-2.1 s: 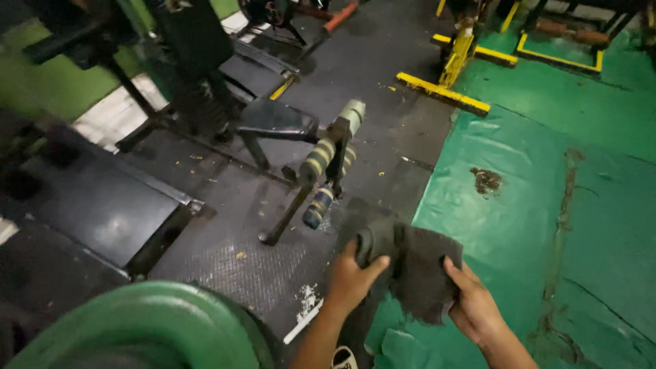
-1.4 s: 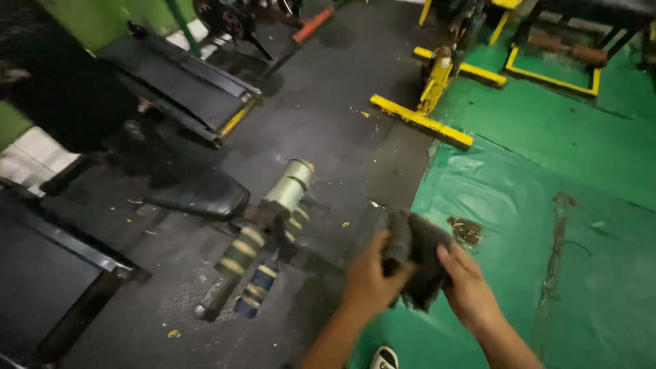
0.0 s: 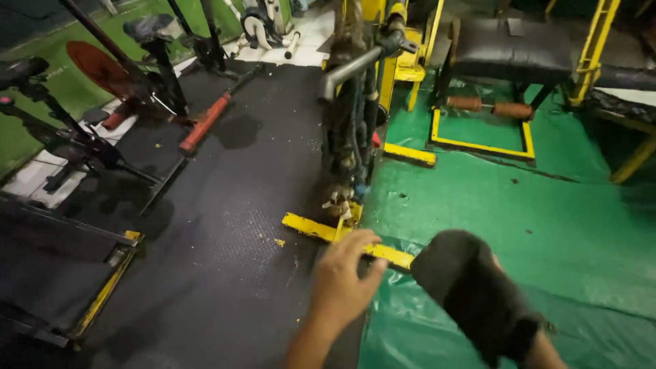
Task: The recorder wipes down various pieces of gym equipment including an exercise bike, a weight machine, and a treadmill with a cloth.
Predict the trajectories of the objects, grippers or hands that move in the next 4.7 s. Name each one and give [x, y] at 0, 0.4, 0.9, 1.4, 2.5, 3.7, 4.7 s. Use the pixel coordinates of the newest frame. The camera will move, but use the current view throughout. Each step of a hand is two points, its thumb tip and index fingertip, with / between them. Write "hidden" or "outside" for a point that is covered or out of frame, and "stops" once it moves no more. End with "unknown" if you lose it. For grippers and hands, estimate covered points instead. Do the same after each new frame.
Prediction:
dark grey cloth: [474, 292] [439, 59] [470, 58] [385, 1] [423, 40] outside outside
left hand: [382, 261]/[375, 238] [358, 82]/[350, 58] [331, 75]/[330, 59] [422, 28]/[400, 8] [422, 48]/[410, 11] outside outside
right hand: [509, 272]/[477, 262] [449, 66]/[468, 32] [438, 86]/[435, 67] [395, 28]/outside [422, 49]/[425, 24] outside outside

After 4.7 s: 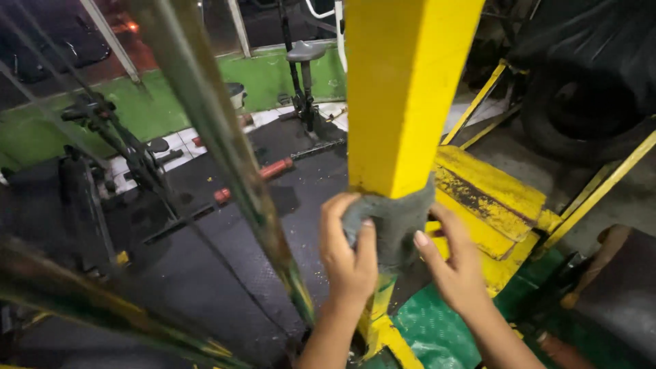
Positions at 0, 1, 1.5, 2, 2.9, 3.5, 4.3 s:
dark grey cloth: [392, 225] [383, 283] [506, 323] [499, 336] [398, 186] [426, 89] [402, 222]
left hand: [371, 221]/[359, 196] [396, 289]/[352, 256] [499, 321]/[481, 286] [495, 341]/[498, 314] [411, 188]/[346, 139] [431, 104]/[357, 52] [409, 231]/[349, 190]
right hand: [417, 239]/[432, 204] [398, 284]/[400, 262] [513, 321]/[520, 295] [531, 347]/[530, 325] [419, 172]/[435, 125] [463, 57]/[443, 51] [422, 221]/[420, 179]

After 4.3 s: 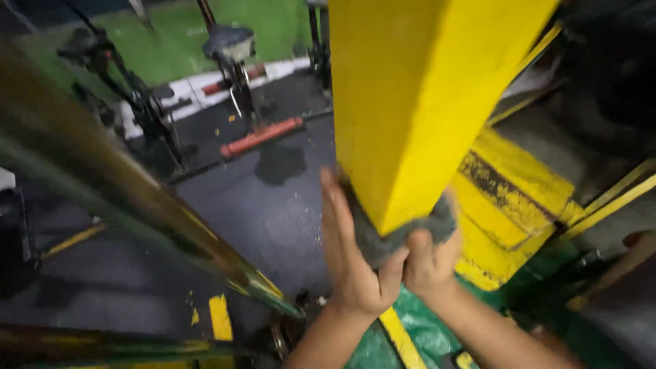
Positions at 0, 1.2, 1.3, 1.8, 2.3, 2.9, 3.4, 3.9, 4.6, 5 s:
dark grey cloth: [395, 234] [355, 299] [355, 304] [447, 234] [345, 287] outside outside outside [583, 305] [503, 158]
left hand: [401, 248]/[332, 189] [364, 313]/[334, 277] [361, 320]/[334, 279] [374, 318]/[344, 281] [356, 313]/[326, 276] outside/[428, 361] outside outside [515, 239]/[507, 237] [445, 149]/[435, 149]
right hand: [419, 237]/[427, 177] [363, 292]/[380, 261] [366, 293]/[377, 267] [456, 241]/[562, 222] [347, 284]/[397, 245] outside outside outside outside/[612, 268] [523, 151]/[496, 147]

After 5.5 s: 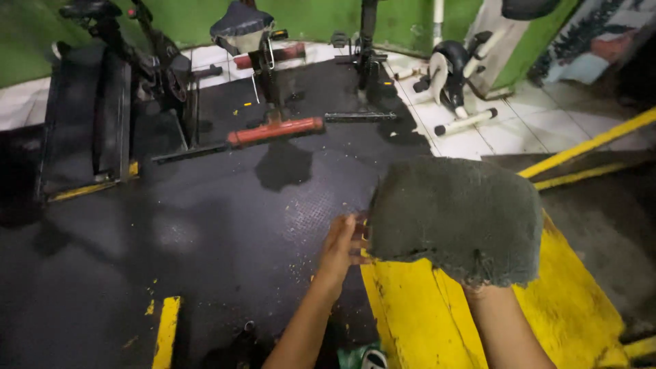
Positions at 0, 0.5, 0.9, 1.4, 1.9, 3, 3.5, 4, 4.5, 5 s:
dark grey cloth: [454, 220] [352, 150] [340, 130] [400, 37] outside [521, 2] [528, 3] [538, 7] [525, 21] [532, 15]
left hand: [347, 219]/[358, 217] [273, 111]/[280, 116] [282, 93]/[287, 98] [369, 32]/[372, 39] outside/[424, 3] outside/[510, 1] outside/[510, 1] outside outside/[514, 1] outside
right hand: [426, 277]/[419, 256] [351, 186]/[355, 173] [337, 139]/[344, 129] [392, 40]/[402, 30] outside outside/[527, 3] [519, 12]/[526, 1] outside/[546, 8] [520, 29]/[526, 23] [534, 5]/[542, 14]

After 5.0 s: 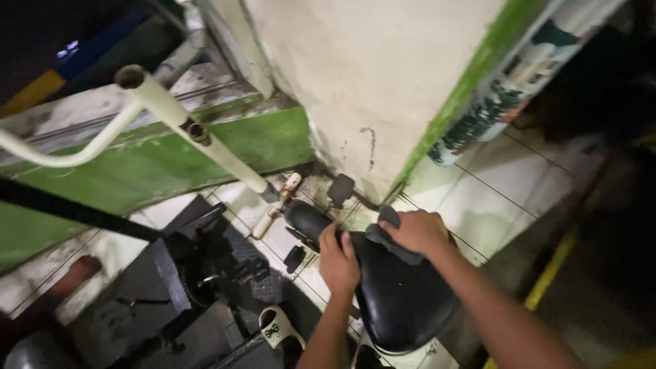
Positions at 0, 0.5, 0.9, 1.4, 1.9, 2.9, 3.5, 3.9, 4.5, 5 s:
dark grey cloth: [391, 236] [352, 232] [371, 235] [348, 235] [296, 244] [288, 201] [345, 205] [328, 214] [279, 235] [291, 242]
left hand: [345, 235]/[343, 227] [325, 234]/[315, 222] [348, 236]/[337, 216] [334, 275]/[317, 250] [324, 286]/[323, 267] [279, 261]/[277, 246] [315, 234]/[310, 207] [312, 246]/[315, 212] [256, 260]/[258, 254] [284, 259]/[283, 249]
right hand: [384, 221]/[402, 216] [341, 218]/[354, 222] [373, 263]/[384, 236] [333, 277]/[338, 230] [300, 285]/[286, 250] [282, 217]/[282, 204] [336, 216]/[349, 200] [328, 218]/[339, 208] [279, 251]/[280, 237] [307, 260]/[299, 240]

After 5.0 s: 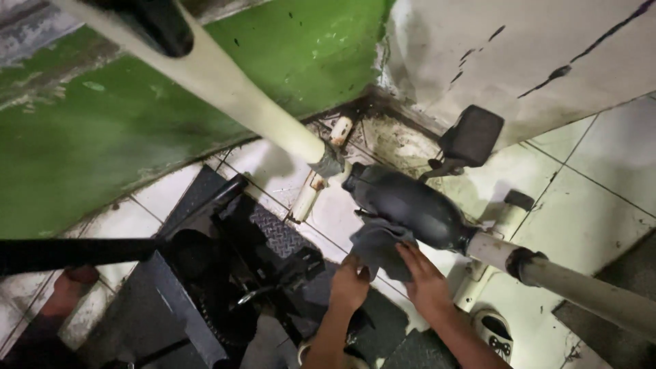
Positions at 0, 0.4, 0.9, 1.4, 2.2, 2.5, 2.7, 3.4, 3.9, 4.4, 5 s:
dark grey cloth: [379, 248] [453, 211] [362, 205] [351, 192] outside outside outside outside outside hidden hidden
left hand: [364, 271]/[359, 253] [389, 261]/[370, 215] [371, 254]/[367, 243] [345, 251]/[333, 226] unknown
right hand: [414, 278]/[397, 247] [424, 238]/[449, 226] [373, 244]/[367, 219] [357, 235]/[347, 205] [101, 35]/outside outside outside outside outside unknown

